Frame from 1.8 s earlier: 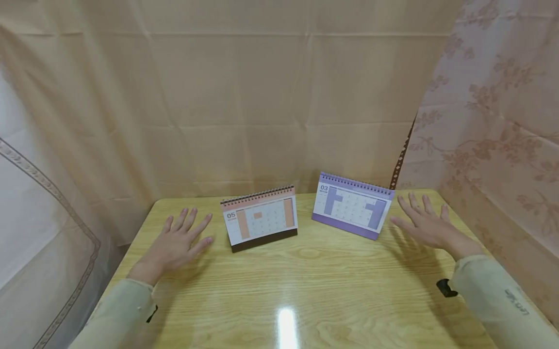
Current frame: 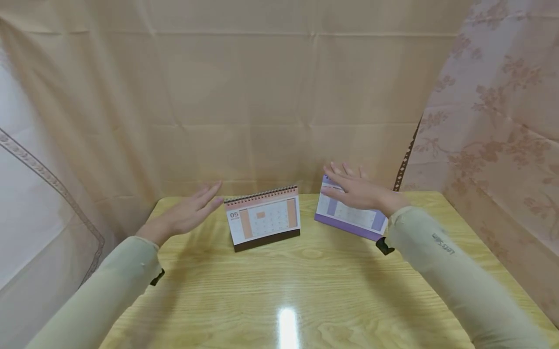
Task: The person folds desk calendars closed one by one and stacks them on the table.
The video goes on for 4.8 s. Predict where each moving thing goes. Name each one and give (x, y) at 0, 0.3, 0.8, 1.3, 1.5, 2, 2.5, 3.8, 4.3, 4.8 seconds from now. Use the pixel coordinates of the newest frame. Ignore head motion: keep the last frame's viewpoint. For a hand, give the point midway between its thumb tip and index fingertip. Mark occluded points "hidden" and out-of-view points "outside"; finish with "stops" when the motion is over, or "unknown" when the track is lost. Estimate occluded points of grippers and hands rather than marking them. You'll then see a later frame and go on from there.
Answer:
left hand: (222, 190) (225, 184) (231, 187) (229, 193) (231, 196) (234, 200) stops
right hand: (324, 177) (308, 177) (291, 175) (290, 183) (290, 189) (289, 188) (289, 189) (287, 191) (289, 187) (289, 186)

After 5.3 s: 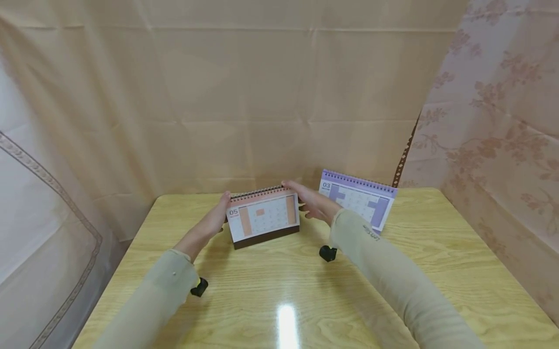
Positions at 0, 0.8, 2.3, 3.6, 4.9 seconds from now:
left hand: (235, 197) (235, 196) (232, 194) (233, 196) (226, 185)

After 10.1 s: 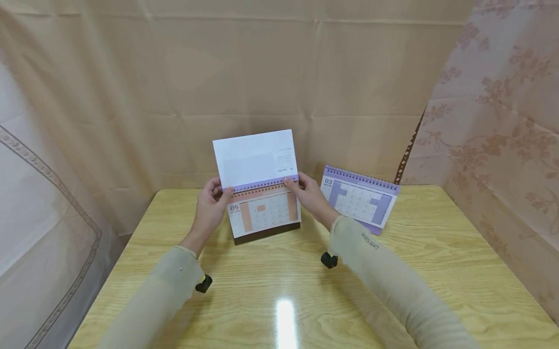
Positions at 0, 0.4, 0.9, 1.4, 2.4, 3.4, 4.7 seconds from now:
left hand: (231, 184) (232, 185) (232, 186) (232, 187) (233, 187) (219, 179) (221, 194)
right hand: (285, 179) (286, 180) (286, 180) (286, 180) (286, 178) (302, 170) (307, 173)

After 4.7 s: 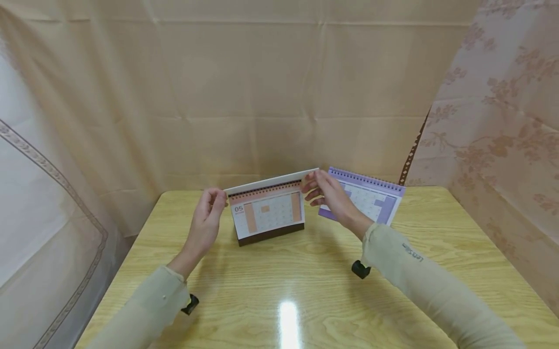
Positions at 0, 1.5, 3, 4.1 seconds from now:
left hand: (226, 195) (231, 211) (238, 229) (238, 230)
right hand: (311, 175) (311, 185) (308, 203) (306, 208)

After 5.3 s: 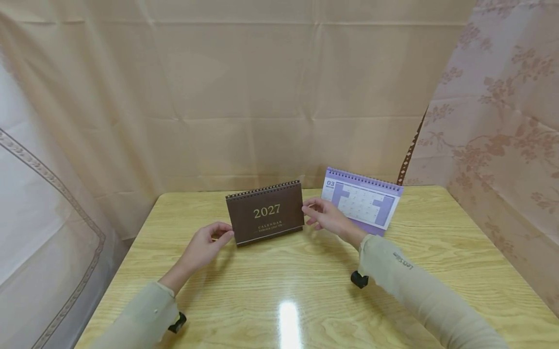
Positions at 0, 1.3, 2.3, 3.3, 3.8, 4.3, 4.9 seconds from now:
right hand: (303, 207) (300, 210) (292, 202) (295, 210) stops

